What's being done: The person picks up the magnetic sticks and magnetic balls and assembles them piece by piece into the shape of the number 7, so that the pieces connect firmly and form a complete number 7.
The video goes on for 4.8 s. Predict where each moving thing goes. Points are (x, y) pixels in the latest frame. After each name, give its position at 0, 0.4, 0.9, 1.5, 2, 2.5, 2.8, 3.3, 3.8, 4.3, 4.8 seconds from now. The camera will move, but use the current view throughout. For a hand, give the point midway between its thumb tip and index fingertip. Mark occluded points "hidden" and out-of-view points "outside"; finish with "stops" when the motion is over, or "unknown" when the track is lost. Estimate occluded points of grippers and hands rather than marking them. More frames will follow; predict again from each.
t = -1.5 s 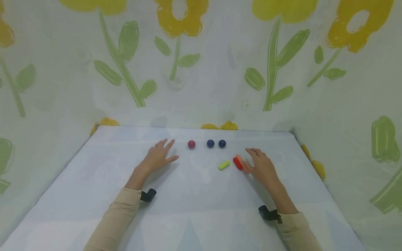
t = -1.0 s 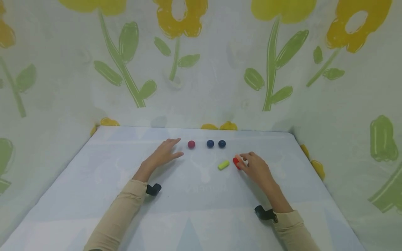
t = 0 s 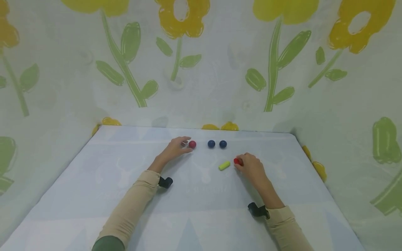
red magnetic ball: (192, 144) (192, 144) (193, 144) (193, 144) (194, 147) (194, 151) (193, 154) (193, 157) stops
left hand: (190, 145) (191, 144) (192, 145) (192, 145) (193, 148) (194, 153) (192, 155) (193, 158) stops

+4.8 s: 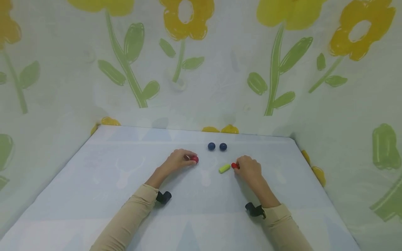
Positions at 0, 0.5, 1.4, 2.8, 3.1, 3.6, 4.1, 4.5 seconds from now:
red magnetic stick: (236, 166) (233, 160) (218, 157) (208, 161) (207, 160) (206, 160) stops
right hand: (236, 170) (232, 163) (216, 160) (207, 163) (206, 163) (205, 163) stops

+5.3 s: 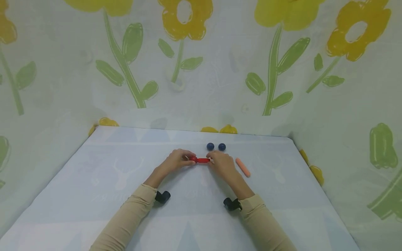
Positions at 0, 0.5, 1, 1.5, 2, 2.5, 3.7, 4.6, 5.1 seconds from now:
right hand: (206, 162) (217, 158) (223, 154) (225, 150) (223, 149) (221, 148) (220, 148) (221, 150) (221, 152)

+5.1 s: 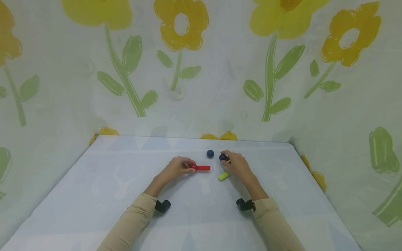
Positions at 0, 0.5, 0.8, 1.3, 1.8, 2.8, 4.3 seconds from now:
dark blue magnetic ball: (223, 158) (222, 162) (221, 161) (219, 162) (216, 163) (216, 167) (215, 168)
right hand: (220, 158) (220, 162) (218, 162) (216, 163) (212, 164) (213, 169) (212, 170)

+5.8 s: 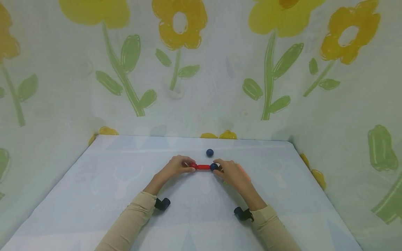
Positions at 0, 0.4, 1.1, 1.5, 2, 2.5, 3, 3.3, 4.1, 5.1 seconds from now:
long orange magnetic stick: (245, 174) (245, 174) (245, 174) (245, 174) (239, 168) (239, 169) (240, 168) (239, 168) (236, 167) (229, 173)
right hand: (212, 169) (215, 167) (233, 163) (237, 164) (238, 166) (238, 167) (238, 167) (237, 167) (233, 164) (224, 168)

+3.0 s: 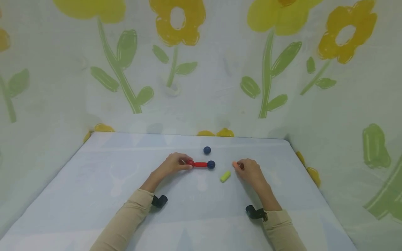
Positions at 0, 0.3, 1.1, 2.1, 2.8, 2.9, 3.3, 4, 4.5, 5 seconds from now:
long orange magnetic stick: (237, 166) (236, 166) (233, 165) (225, 171) (215, 178) (214, 180) stops
right hand: (235, 165) (234, 165) (230, 162) (221, 166) (212, 173) stops

